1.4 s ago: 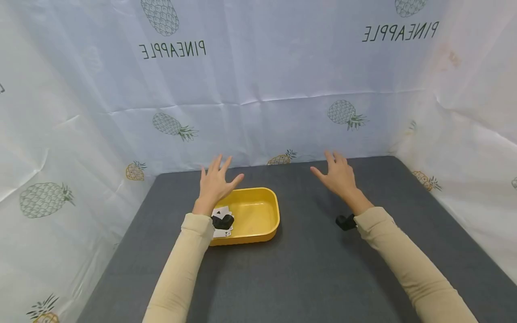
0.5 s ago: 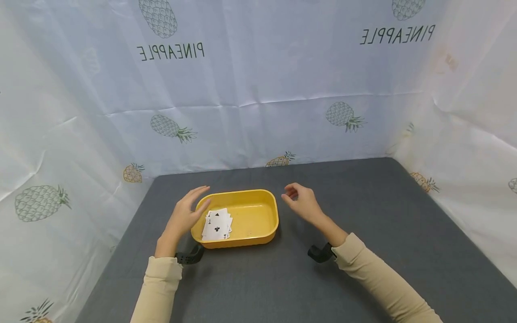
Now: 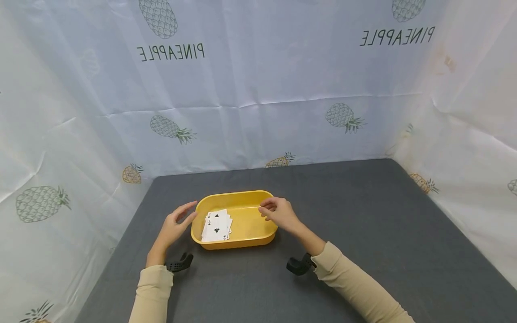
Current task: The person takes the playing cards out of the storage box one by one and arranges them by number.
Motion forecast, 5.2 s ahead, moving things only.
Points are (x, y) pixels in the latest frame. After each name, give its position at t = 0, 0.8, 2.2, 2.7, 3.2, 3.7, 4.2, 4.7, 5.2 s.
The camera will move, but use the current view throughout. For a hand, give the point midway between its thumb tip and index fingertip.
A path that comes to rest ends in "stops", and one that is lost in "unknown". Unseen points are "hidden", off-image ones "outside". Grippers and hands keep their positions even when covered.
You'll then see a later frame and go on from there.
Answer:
ace of clubs card: (216, 231) (216, 231) (213, 229) (215, 226) (214, 223) (231, 210) (270, 188) (289, 183) (290, 184)
right hand: (258, 210) (233, 225) (220, 225) (223, 224) (222, 219) (239, 204) (279, 183) (299, 180) (301, 181)

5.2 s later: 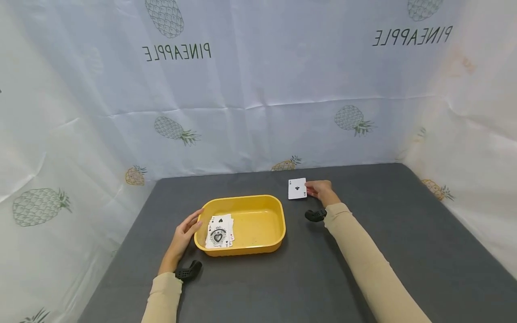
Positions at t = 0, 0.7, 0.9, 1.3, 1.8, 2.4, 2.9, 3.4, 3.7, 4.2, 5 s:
ace of spades card: (218, 237) (218, 237) (218, 237) (218, 237) (218, 237) (218, 237) (218, 237) (218, 235) (216, 234) (217, 234) (226, 222)
right hand: (308, 185) (310, 185) (311, 184) (301, 183) (273, 191) (241, 218) (230, 229) (226, 230) (223, 232) (221, 234) (231, 220)

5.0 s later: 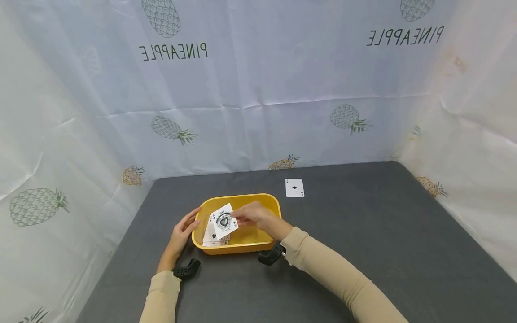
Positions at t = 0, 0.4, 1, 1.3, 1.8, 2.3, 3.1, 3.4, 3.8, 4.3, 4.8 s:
ace of spades card: (224, 221) (236, 212) (268, 192) (286, 185) (306, 182) (319, 185) stops
right hand: (229, 218) (243, 210) (277, 191) (296, 185) (316, 181) (332, 185) (330, 187) (335, 186) (325, 188) (294, 196) (275, 206)

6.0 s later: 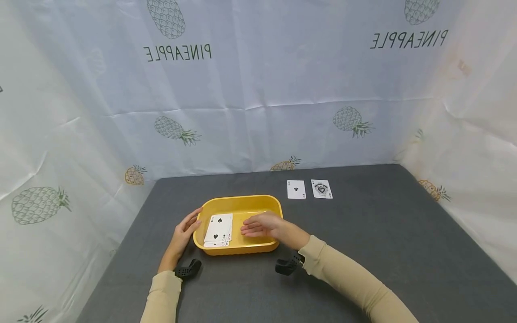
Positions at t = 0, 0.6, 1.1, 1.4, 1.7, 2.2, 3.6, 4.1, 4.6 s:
two of spades card: (218, 229) (218, 229) (216, 228) (215, 227) (215, 227) (215, 227) (216, 220) (227, 214) (263, 206)
right hand: (243, 226) (233, 226) (226, 227) (223, 228) (221, 231) (221, 231) (223, 223) (235, 216) (274, 207)

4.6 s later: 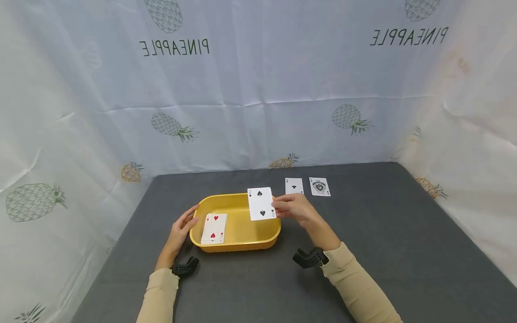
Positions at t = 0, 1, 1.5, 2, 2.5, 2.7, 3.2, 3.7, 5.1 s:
two of spades card: (261, 204) (296, 207) (297, 212) stops
right hand: (272, 205) (305, 210) (306, 214) (307, 216) (310, 215) (308, 213) (282, 206) (247, 218) (219, 227)

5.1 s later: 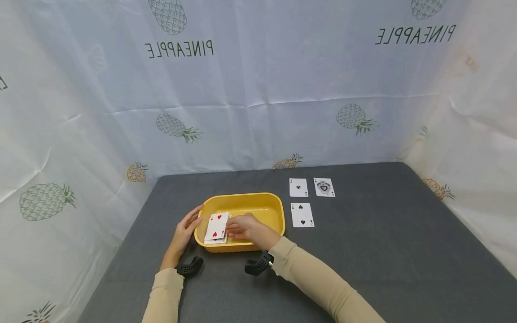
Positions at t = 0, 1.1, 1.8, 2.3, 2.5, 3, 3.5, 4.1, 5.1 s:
two of hearts card: (217, 226) (217, 219) (232, 208) (261, 204) (274, 203) (302, 198) (318, 203) (331, 211) (332, 214)
right hand: (224, 226) (223, 220) (240, 210) (270, 204) (283, 204) (312, 200) (327, 205) (341, 213) (345, 216)

